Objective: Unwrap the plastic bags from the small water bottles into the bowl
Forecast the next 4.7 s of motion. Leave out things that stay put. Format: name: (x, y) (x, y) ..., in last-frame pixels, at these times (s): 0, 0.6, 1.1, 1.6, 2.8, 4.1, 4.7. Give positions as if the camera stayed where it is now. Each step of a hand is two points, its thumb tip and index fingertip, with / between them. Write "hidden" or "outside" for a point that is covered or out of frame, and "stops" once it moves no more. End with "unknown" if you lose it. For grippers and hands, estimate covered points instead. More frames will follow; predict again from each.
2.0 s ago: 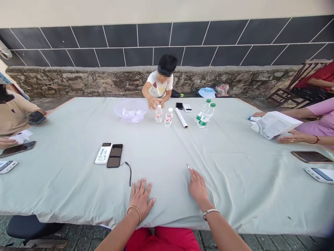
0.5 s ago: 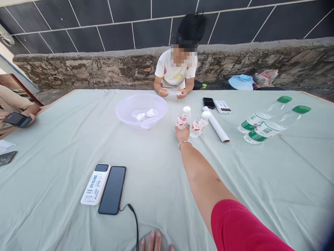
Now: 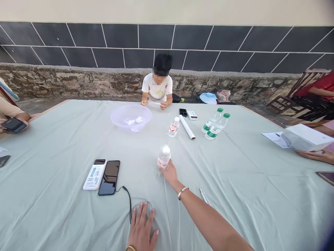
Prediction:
small water bottle with red label: (164, 158) (171, 228) (164, 229) (160, 224) (163, 233) (176, 216) (175, 217)
white utility knife: (205, 197) (205, 197) (201, 203) (181, 207) (202, 217) stops
clear plastic bag: (164, 158) (172, 231) (165, 235) (161, 229) (165, 242) (163, 215) (164, 218)
left hand: (154, 226)/(153, 208) (164, 219)/(166, 207) (152, 206)/(162, 208) (150, 203)/(158, 205) (152, 212)/(157, 212) (152, 210)/(150, 202) (146, 205)/(150, 215)
right hand: (159, 166)/(163, 159) (161, 237)/(161, 219) (203, 209)/(201, 206) (182, 209)/(175, 203) (165, 210)/(167, 217) (164, 209)/(171, 192) (166, 208)/(168, 195)

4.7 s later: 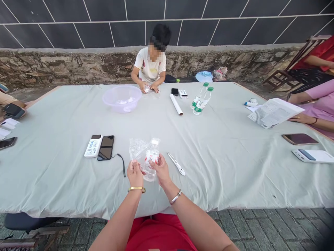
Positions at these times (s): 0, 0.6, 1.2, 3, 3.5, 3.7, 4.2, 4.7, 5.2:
small water bottle with red label: (152, 158) (162, 149) (158, 154) hidden (155, 165) (158, 165) (166, 138) stops
clear plastic bag: (142, 156) (150, 149) (144, 154) (135, 166) (133, 167) (131, 168) (140, 161) (128, 190) (143, 175)
left hand: (135, 159)/(139, 166) (147, 157)/(142, 163) (132, 154)/(130, 162) (119, 156)/(118, 162) (119, 156)/(117, 161) (112, 154)/(111, 160) (126, 160)/(125, 165) (143, 171)/(138, 163) (134, 177)/(130, 182)
right hand: (151, 160)/(154, 154) (155, 154)/(165, 147) (159, 152)/(159, 151) unknown

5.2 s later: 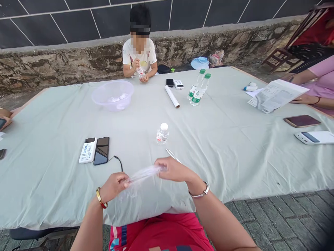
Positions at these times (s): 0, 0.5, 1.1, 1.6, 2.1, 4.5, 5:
small water bottle with red label: (162, 134) (162, 134) (162, 134) (162, 134) (163, 129) (149, 82) (149, 82)
small water bottle with red label: (140, 72) (140, 72) (140, 72) (140, 72) (140, 72) hidden (141, 164)
white utility knife: (173, 155) (173, 155) (173, 155) (173, 155) hidden (171, 154) (151, 145)
clear plastic bag: (141, 178) (136, 172) (140, 158) (128, 147) hidden hidden hidden
clear plastic bag: (140, 72) (140, 72) (140, 72) (140, 72) (140, 72) hidden (140, 164)
left hand: (132, 181)/(128, 186) (135, 155)/(134, 159) (133, 154)/(136, 153) (133, 144)/(128, 142) unknown
right hand: (159, 174)/(155, 173) (140, 189)/(142, 188) (141, 162)/(142, 149) (164, 148)/(172, 140) (159, 137)/(164, 132) (173, 156)/(174, 155) (154, 149)/(153, 147)

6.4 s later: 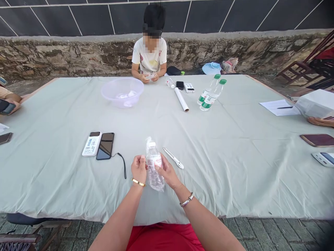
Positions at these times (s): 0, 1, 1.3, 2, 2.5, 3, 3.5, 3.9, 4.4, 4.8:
small water bottle with red label: (154, 166) (157, 167) (158, 167) (162, 168) (165, 171) (163, 174) (160, 142) (167, 135) stops
clear plastic bag: (154, 167) (151, 163) (149, 170) (138, 167) (136, 179) (121, 170) (116, 174) (134, 166) (137, 179) (142, 169)
left hand: (144, 154)/(145, 158) (145, 157)/(145, 169) (141, 155)/(139, 168) (114, 154)/(111, 161) (116, 180)/(113, 176) (90, 174)/(91, 184) (115, 163)/(112, 173) (140, 169)/(133, 170) (123, 161)/(121, 166) (130, 169)/(132, 177)

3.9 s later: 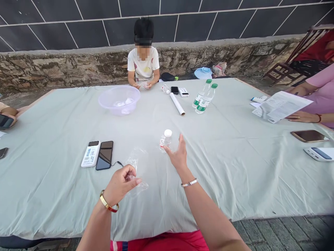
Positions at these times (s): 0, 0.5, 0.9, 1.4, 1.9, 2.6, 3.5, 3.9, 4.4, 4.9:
small water bottle with red label: (165, 141) (165, 141) (165, 141) (165, 141) (165, 141) (166, 114) (165, 104) stops
clear plastic bag: (135, 174) (138, 188) (143, 177) (151, 174) (141, 162) (119, 112) (121, 104) hidden hidden hidden
left hand: (140, 178)/(133, 179) (123, 171)/(121, 175) (131, 178)/(133, 186) (145, 163)/(143, 176) (142, 158)/(138, 161) (121, 110)/(118, 111) (122, 102)/(117, 100) (127, 107)/(125, 104) (141, 152)/(142, 150) (153, 194)/(150, 179)
right hand: (164, 147)/(176, 134) (153, 199)/(152, 195) (151, 177)/(151, 172) (151, 170)/(151, 164) (155, 166)/(153, 159) (162, 121)/(166, 121) (161, 111)/(168, 108) (162, 111)/(170, 108) (169, 152)/(171, 145) (185, 173)/(184, 165)

